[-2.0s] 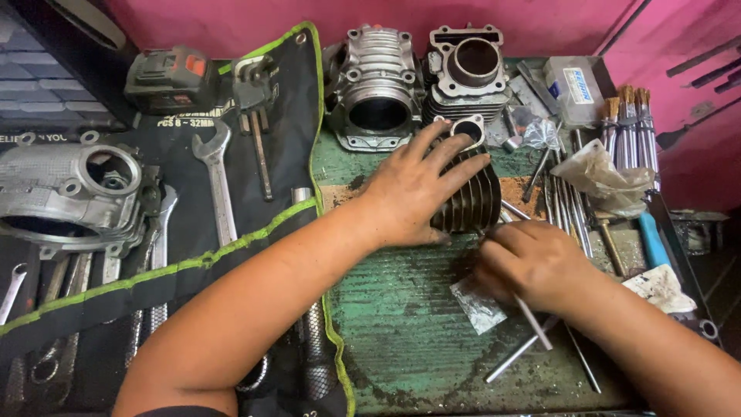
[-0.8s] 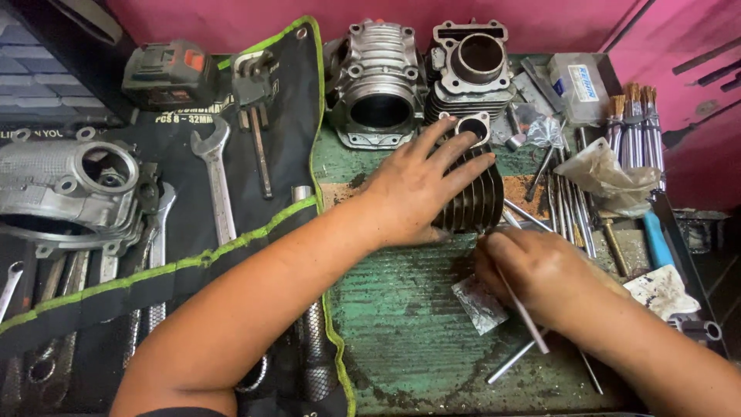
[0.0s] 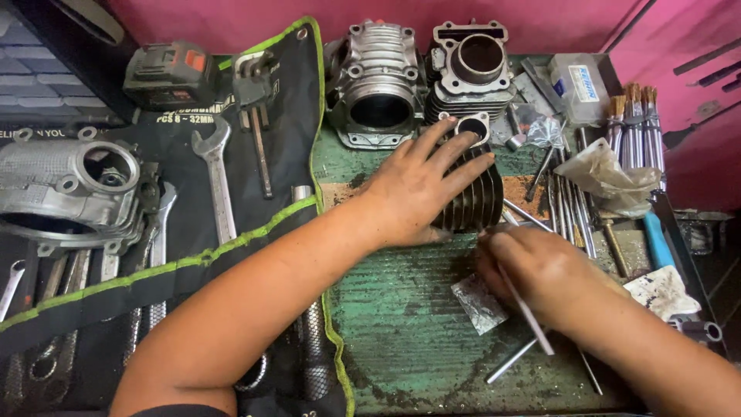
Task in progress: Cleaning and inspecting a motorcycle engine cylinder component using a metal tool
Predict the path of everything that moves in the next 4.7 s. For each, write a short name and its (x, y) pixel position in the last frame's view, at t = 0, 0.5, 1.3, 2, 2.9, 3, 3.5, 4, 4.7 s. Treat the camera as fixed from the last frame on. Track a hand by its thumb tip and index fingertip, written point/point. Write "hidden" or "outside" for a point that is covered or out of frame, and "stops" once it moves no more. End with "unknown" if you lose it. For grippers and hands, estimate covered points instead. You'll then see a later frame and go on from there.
thin metal-handled cleaning tool: (518, 295) (520, 287) (520, 293) (516, 293) (534, 289) (535, 287) (542, 277) (527, 288) (536, 301)
right hand: (478, 257)/(487, 248) (490, 246)/(506, 243) (488, 256)/(499, 253) (485, 249)/(491, 238) (500, 245)/(514, 242) (496, 258)/(500, 242) (499, 250)/(500, 244) (484, 252)/(487, 239) (485, 264)/(489, 246)

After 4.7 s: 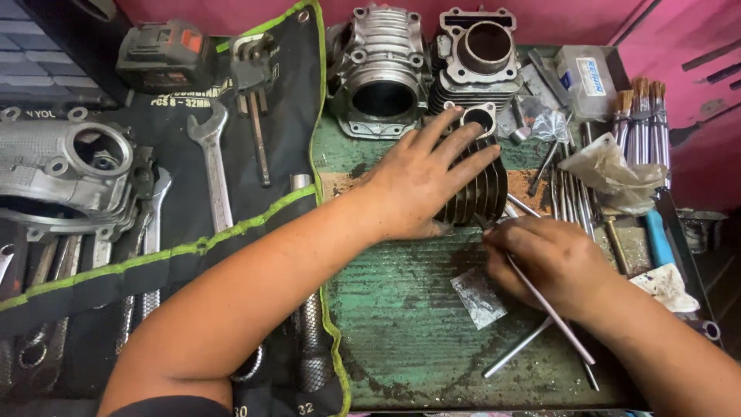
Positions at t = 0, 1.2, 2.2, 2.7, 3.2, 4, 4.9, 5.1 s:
thin metal-handled cleaning tool: (537, 297) (517, 297) (517, 287) (500, 288) (494, 286) (493, 286) (508, 278) (510, 281)
right hand: (487, 258)/(492, 240) (466, 252)/(473, 234) (472, 240)/(484, 228) (464, 243)/(468, 249) (463, 237)/(471, 235) (462, 244)/(469, 230) (468, 248)/(459, 232) (470, 241)/(464, 229)

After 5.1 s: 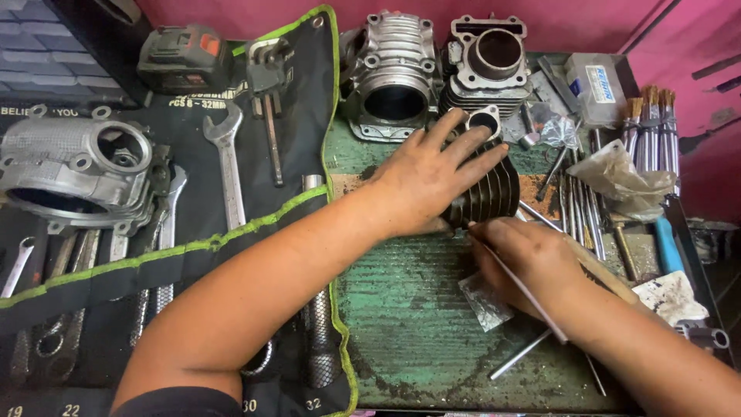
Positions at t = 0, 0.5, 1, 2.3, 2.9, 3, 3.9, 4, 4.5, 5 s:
dark finned engine cylinder with green gasket: (477, 181) (475, 181) (473, 180) (485, 177) (471, 186) (469, 189) (454, 196) (456, 195) (452, 193) (451, 191)
thin metal-handled cleaning tool: (518, 284) (515, 276) (485, 299) (598, 240) (552, 217) (574, 219) (543, 274) (554, 256) (568, 232) (553, 208)
left hand: (446, 238)/(503, 144) (444, 236)/(502, 144) (435, 232)/(501, 143) (452, 237)/(487, 118) (463, 244)/(502, 115) (470, 237)/(495, 122) (433, 254)/(476, 176) (444, 253)/(478, 169) (448, 249)/(468, 169) (448, 242)/(465, 161)
right hand: (479, 243)/(473, 232) (478, 242)/(469, 228) (463, 251)/(462, 236) (545, 185)/(541, 168) (512, 190)/(504, 187) (510, 189)/(497, 191) (489, 247)/(484, 217) (488, 241)/(482, 218) (490, 226)/(487, 220) (485, 215)/(491, 217)

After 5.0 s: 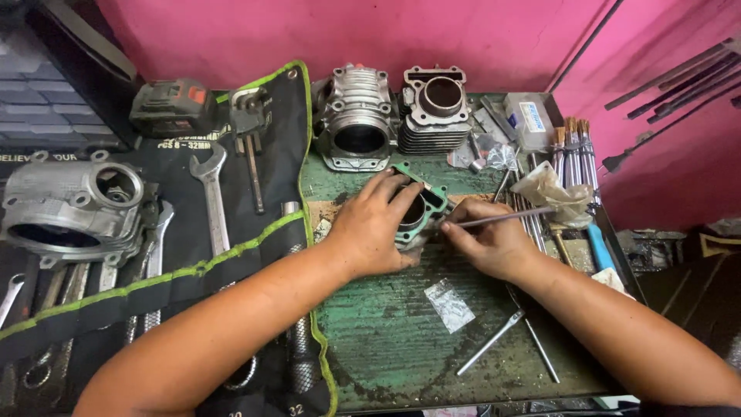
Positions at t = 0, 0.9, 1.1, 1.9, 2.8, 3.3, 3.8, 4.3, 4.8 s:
thin metal-handled cleaning tool: (496, 219) (491, 253) (488, 265) (487, 257) (490, 273) (487, 267) (492, 269) (492, 274) (498, 283)
left hand: (413, 254)/(421, 184) (409, 254)/(423, 185) (411, 254)/(426, 187) (412, 258)/(434, 198) stops
right hand: (442, 228)/(448, 230) (447, 238)/(448, 236) (443, 252)/(440, 252) (450, 243)/(455, 246) (448, 260)/(448, 262) (449, 250)/(456, 249) (448, 255)/(452, 255) (444, 256)/(449, 262) (446, 262)/(443, 258)

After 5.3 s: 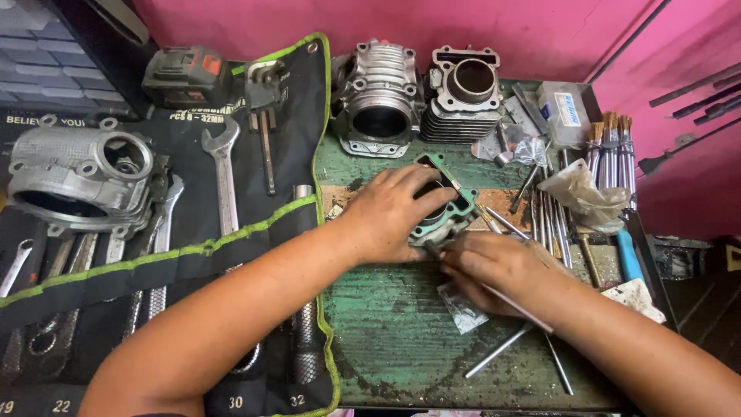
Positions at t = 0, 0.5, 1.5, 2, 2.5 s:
thin metal-handled cleaning tool: (494, 292) (510, 271) (506, 276) (518, 254) (517, 256)
left hand: (419, 254)/(453, 191) (430, 244)/(445, 177) (429, 243)/(450, 172) (432, 248)/(447, 170) (439, 243)/(447, 166)
right hand: (451, 266)/(450, 269) (464, 250)/(464, 252) (459, 255)/(458, 255) (467, 238)/(472, 243) (465, 244)/(468, 251)

